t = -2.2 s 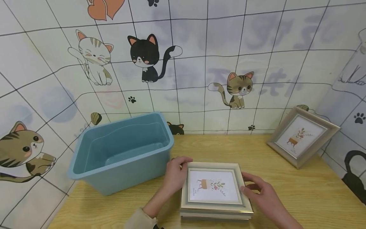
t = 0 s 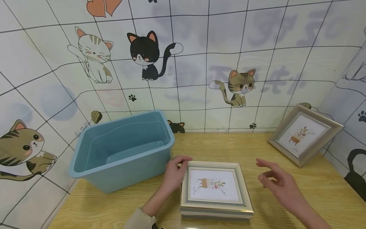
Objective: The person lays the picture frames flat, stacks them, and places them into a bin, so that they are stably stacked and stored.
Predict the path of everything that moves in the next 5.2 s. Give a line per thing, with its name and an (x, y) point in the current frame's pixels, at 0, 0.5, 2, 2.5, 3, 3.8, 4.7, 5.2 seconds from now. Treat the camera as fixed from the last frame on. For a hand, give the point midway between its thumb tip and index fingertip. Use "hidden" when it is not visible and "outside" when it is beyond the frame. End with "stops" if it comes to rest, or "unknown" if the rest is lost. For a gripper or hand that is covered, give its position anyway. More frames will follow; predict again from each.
silver picture frame: (302, 135) (302, 135) (299, 137) (307, 142) (305, 147) (277, 164) (230, 195) (225, 198)
left hand: (191, 161) (191, 160) (191, 160) (192, 160) (191, 161) (200, 153) (222, 159) (223, 165)
right hand: (261, 167) (321, 111) (323, 114) (336, 121) (349, 133) (318, 144) (259, 165) (254, 168)

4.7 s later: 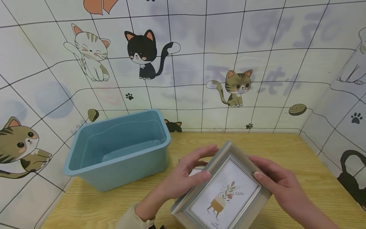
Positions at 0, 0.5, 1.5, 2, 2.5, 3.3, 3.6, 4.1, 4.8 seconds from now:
silver picture frame: (225, 195) (219, 197) (227, 179) (224, 174) (215, 175) (209, 180) stops
left hand: (217, 158) (218, 164) (204, 162) (196, 155) (189, 151) (189, 155) stops
right hand: (254, 165) (249, 168) (259, 158) (257, 157) (250, 168) (243, 179) (241, 178) (242, 181) (242, 155)

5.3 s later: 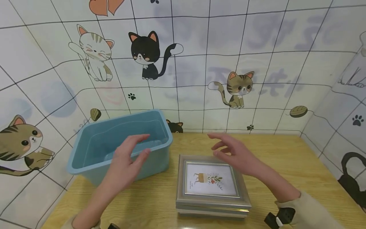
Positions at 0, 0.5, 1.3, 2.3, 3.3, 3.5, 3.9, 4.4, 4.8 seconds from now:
blue plastic bin: (122, 149) (122, 149) (126, 148) (146, 142) (178, 137) (183, 137) (193, 136) (199, 135) (202, 135)
left hand: (151, 143) (96, 139) (83, 146) (106, 140) (140, 131) (146, 130) (156, 129) (162, 128) (165, 127)
right hand: (213, 144) (184, 127) (164, 126) (183, 124) (215, 124) (220, 124) (230, 125) (236, 124) (240, 124)

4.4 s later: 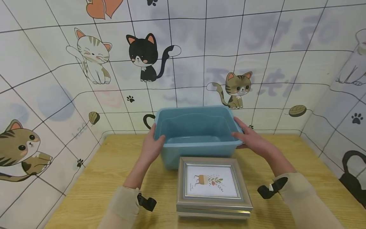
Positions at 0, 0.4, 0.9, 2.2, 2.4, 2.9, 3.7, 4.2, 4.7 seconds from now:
left hand: (161, 129) (164, 128) (164, 126) (184, 169) (185, 170) (185, 171) (184, 171) (185, 172) (186, 173)
right hand: (235, 125) (239, 125) (249, 128) (240, 175) stops

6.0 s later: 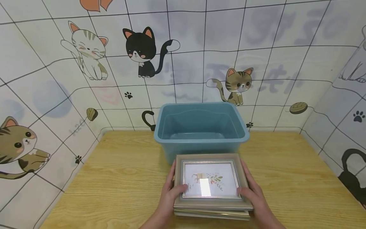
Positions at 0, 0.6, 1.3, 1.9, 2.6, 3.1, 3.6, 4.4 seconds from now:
silver picture frame: (210, 179) (210, 177) (214, 162) (214, 137) (206, 118) (203, 111) (201, 102) (198, 106)
stack of cream and gold picture frames: (212, 213) (213, 216) (217, 205) (216, 182) (209, 153) (204, 143) (203, 130) (199, 129)
left hand: (182, 171) (180, 168) (178, 151) (175, 128) (175, 110) (174, 105) (174, 97) (177, 99)
right hand: (242, 172) (246, 170) (253, 156) (257, 129) (244, 108) (236, 102) (232, 95) (225, 98)

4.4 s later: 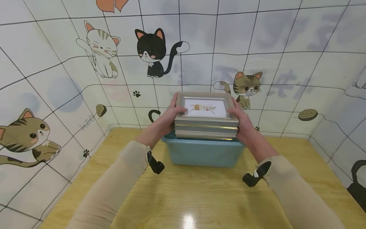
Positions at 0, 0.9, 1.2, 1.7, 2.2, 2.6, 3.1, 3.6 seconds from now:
left hand: (184, 100) (186, 107) (187, 108) stops
right hand: (232, 101) (229, 108) stops

